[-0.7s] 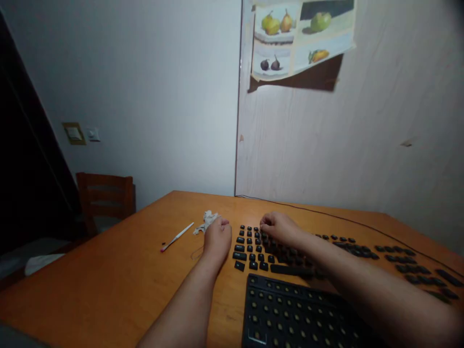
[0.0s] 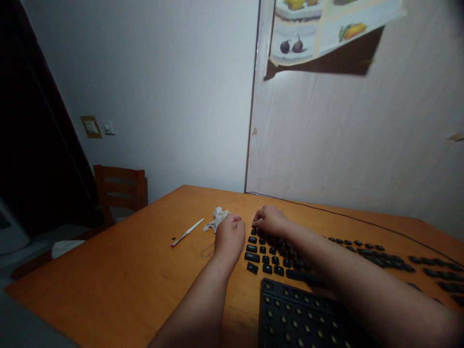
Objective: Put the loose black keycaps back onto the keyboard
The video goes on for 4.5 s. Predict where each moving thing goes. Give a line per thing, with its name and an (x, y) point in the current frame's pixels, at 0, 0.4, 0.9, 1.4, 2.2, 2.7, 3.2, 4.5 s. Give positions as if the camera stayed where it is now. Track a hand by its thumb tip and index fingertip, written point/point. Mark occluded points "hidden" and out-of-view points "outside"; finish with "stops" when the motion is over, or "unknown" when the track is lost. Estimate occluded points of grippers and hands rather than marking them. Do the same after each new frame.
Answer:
small black keycap: (254, 225) (255, 226) (255, 226) (254, 226) (269, 218) (279, 229) (282, 234) (282, 236)
left hand: (240, 223)/(242, 222) (239, 223)/(242, 222) (240, 223)/(242, 222) (241, 224)/(244, 224) (262, 225)/(262, 227) (276, 229)/(277, 237) (280, 233)/(280, 239) (279, 238)/(280, 242)
right hand: (255, 224)/(256, 224) (256, 226)/(257, 225) (256, 226)/(257, 226) (256, 227)/(258, 228) (272, 217)/(271, 224) (284, 231)/(281, 231) (286, 235)/(283, 236) (286, 237)/(282, 238)

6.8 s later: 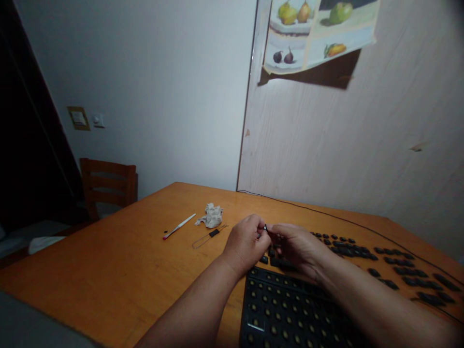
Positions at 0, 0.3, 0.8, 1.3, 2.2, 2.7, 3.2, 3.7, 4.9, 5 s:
small black keycap: (266, 227) (266, 227) (268, 228) (269, 229) (271, 231) (263, 225) (257, 231) (257, 243) (254, 254) (254, 255)
left hand: (265, 234)/(264, 233) (264, 236)/(265, 233) (267, 236)/(266, 234) (267, 237)/(267, 235) (269, 240)/(270, 239) (258, 229)/(262, 230) (254, 234)/(256, 237) (255, 242)/(256, 247) (253, 250)/(255, 256) (253, 250)/(255, 256)
right hand: (269, 229)/(269, 234) (269, 231)/(268, 236) (271, 231)/(269, 237) (272, 232)/(271, 236) (274, 233)/(273, 238) (274, 235)/(281, 243) (268, 252)/(271, 256) (261, 263)/(265, 269) (260, 270)/(260, 274) (259, 271)/(259, 274)

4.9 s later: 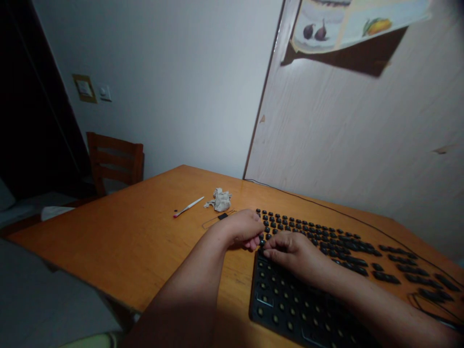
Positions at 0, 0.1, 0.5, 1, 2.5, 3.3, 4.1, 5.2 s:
small black keycap: (262, 239) (262, 240) (262, 241) (262, 242) (261, 244) (279, 230) (280, 232) (275, 232)
left hand: (261, 235)/(263, 241) (261, 235)/(263, 241) (262, 236)/(263, 241) (260, 238)/(262, 245) (261, 238)/(264, 248) (279, 233)/(280, 232) (284, 234)/(280, 238) (275, 234)/(275, 241)
right hand: (268, 253)/(267, 257) (267, 254)/(266, 257) (267, 254)/(265, 258) (267, 255)/(264, 258) (269, 255)/(265, 261) (286, 235)/(279, 235) (284, 237)/(282, 235) (283, 236)/(279, 239)

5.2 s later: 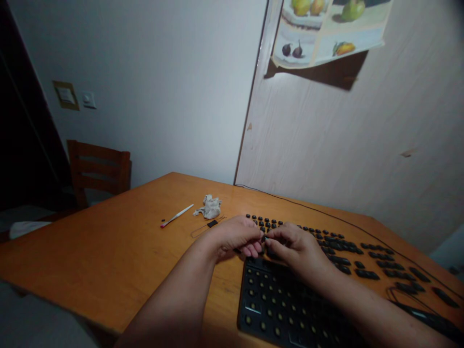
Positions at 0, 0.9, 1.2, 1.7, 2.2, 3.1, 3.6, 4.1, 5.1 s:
small black keycap: (263, 238) (250, 249) (250, 255) (251, 258) (252, 258) (253, 260) (251, 260) (250, 259) (248, 256)
left hand: (263, 239)/(263, 246) (250, 249)/(247, 257) (253, 255)/(247, 263) (251, 261)/(249, 265) (250, 261)/(249, 265) (252, 264)/(250, 265) (251, 259)/(250, 265) (249, 261)/(248, 264) (248, 259)/(247, 259)
right hand: (270, 241)/(267, 244) (257, 259)/(256, 263) (257, 260)/(257, 263) (256, 261)/(256, 265) (257, 258)/(258, 266) (257, 263)/(260, 262) (255, 260)/(260, 262) (292, 238)/(294, 249) outside/(350, 294)

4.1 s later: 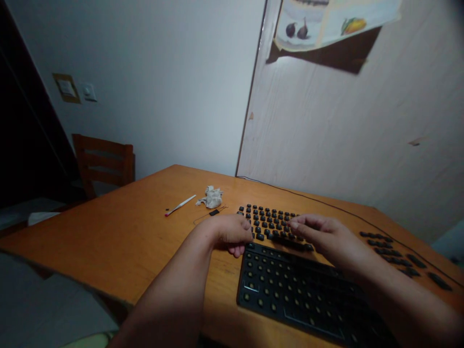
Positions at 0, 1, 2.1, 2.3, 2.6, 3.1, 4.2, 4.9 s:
left hand: (249, 246)/(248, 249) (248, 245)/(247, 245) (252, 242)/(247, 244) (251, 237)/(245, 242) (254, 225)/(249, 232) (216, 171)/(217, 176) (229, 183)/(226, 191) (218, 186)/(218, 192)
right hand: (290, 224)/(292, 235) outside/(344, 276) outside/(332, 265) outside/(335, 268) (366, 281)/(352, 232) (378, 224)/(362, 216) (356, 229)/(347, 225) (311, 217)/(311, 225)

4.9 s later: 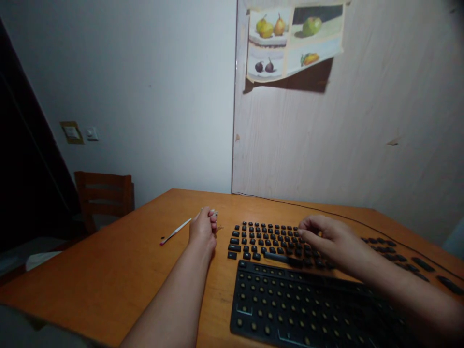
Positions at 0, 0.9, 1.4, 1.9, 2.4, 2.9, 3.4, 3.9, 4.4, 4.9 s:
small black keycap: (244, 223) (244, 223) (244, 224) (245, 224) (245, 222) (257, 236) (258, 258) (257, 264) stops
left hand: (211, 208)/(211, 214) (214, 211)/(219, 215) (218, 211)/(222, 215) (220, 210)/(223, 216) (222, 209)/(224, 214) (230, 212)/(232, 216) (239, 216)/(239, 223) (249, 230)/(246, 238) (252, 244)/(248, 250) (249, 257)/(248, 260)
right hand: (301, 232)/(304, 239) (253, 222)/(252, 223) (247, 223)/(247, 223) (247, 224)/(248, 224) (247, 221)/(248, 222) (262, 239)/(262, 241) (264, 264)/(264, 269) (263, 267)/(264, 271) (263, 269)/(264, 274) (263, 268)/(266, 276)

